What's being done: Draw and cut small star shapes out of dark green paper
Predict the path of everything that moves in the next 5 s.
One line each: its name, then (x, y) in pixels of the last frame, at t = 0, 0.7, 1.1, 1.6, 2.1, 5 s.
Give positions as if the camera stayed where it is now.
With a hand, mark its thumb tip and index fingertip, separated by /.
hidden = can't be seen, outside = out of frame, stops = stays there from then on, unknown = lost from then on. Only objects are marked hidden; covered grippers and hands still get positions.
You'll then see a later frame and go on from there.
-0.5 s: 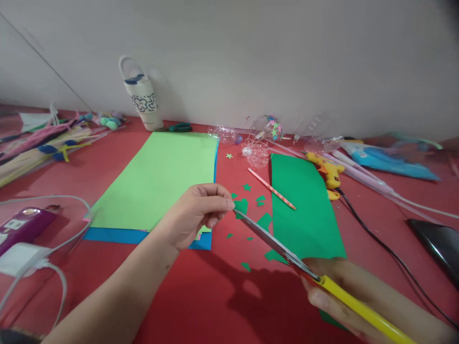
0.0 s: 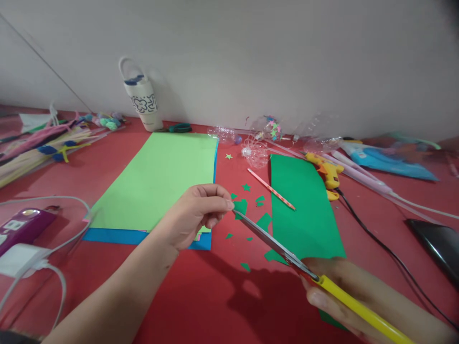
scissors with yellow and red handles: (310, 272) (312, 243) (311, 228) (312, 231) (318, 228) (300, 265)
small dark green paper piece: (240, 207) (238, 193) (285, 242) (286, 249) (258, 209) (251, 206)
left hand: (235, 205)/(227, 208) (233, 195)/(227, 200) (284, 236)/(272, 241) (290, 251)/(274, 252) (256, 212)/(246, 216) (252, 213)/(242, 219)
right hand: (299, 293)/(317, 299) (302, 258)/(311, 274) (284, 248)/(297, 266) (289, 259)/(298, 271) (291, 246)/(306, 264) (305, 282)/(302, 292)

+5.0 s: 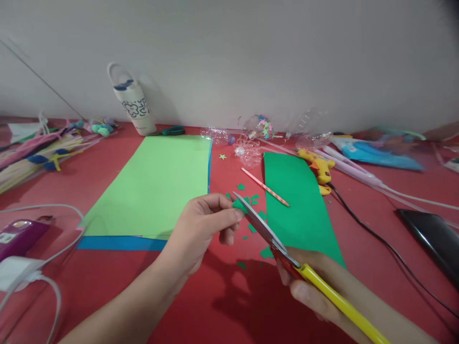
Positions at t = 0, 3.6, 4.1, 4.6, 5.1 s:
left hand: (243, 212)/(233, 219) (234, 220)/(229, 222) (245, 213)/(235, 220) stops

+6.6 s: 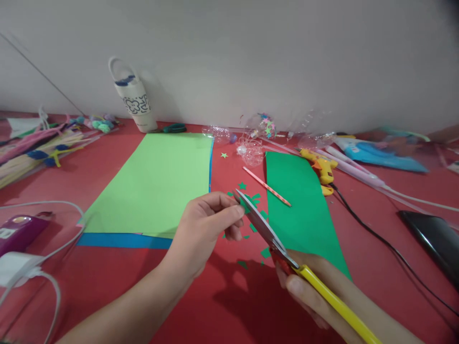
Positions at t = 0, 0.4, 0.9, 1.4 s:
scissors with yellow and red handles: (288, 260) (289, 260) (290, 255) (316, 234)
small dark green paper piece: (245, 205) (245, 205) (231, 190) (287, 271)
left hand: (246, 208)/(238, 219) (246, 207)/(239, 218) (231, 196)/(227, 206) (280, 270)/(275, 271)
right hand: (284, 279)/(274, 287) (283, 279)/(273, 286) (290, 271)/(295, 290) (285, 256)/(292, 266)

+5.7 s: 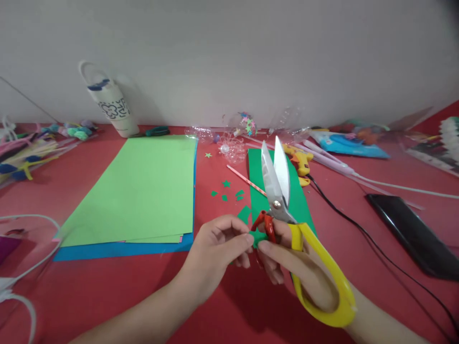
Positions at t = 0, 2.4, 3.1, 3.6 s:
left hand: (257, 234)/(249, 239) (257, 234)/(251, 238) (260, 251)/(254, 252) (267, 243)/(257, 248)
right hand: (257, 237)/(268, 257) (268, 237)/(281, 252) (267, 246)/(279, 258) (267, 239)/(273, 246)

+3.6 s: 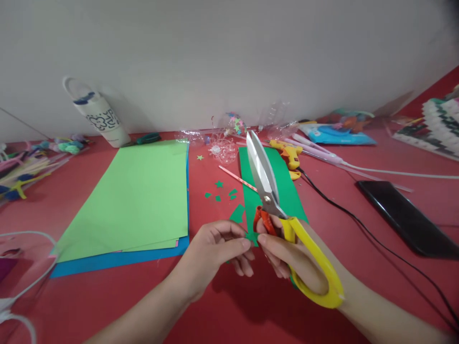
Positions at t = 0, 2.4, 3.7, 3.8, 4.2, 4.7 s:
scissors with yellow and red handles: (275, 210) (261, 246) (259, 244) (259, 244) (259, 241) (272, 217)
small dark green paper piece: (252, 239) (212, 211) (212, 209) (212, 209) (202, 201) (252, 248)
left hand: (256, 239)/(248, 245) (214, 214)/(206, 223) (214, 212)/(207, 220) (214, 210)/(208, 220) (203, 204)/(199, 213) (249, 247)/(242, 251)
right hand: (256, 236)/(262, 242) (253, 281)/(255, 272) (250, 271)/(264, 272) unknown

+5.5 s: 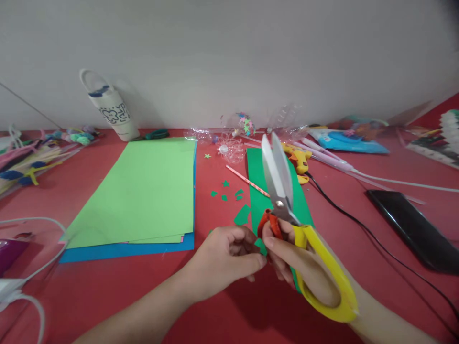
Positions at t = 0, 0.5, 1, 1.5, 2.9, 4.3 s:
scissors with yellow and red handles: (288, 216) (279, 221) (266, 244) (264, 244) (263, 244) (288, 210)
small dark green paper piece: (262, 247) (242, 213) (223, 202) (222, 202) (222, 202) (261, 244)
left hand: (265, 258)/(260, 257) (238, 218)/(234, 222) (221, 205)/(218, 210) (221, 205)/(219, 210) (222, 205)/(217, 212) (261, 249)/(255, 249)
right hand: (261, 233)/(268, 247) (266, 236)/(280, 252) (252, 265)/(270, 271) (254, 258)/(260, 272) (243, 257)/(270, 272) (261, 233)/(269, 248)

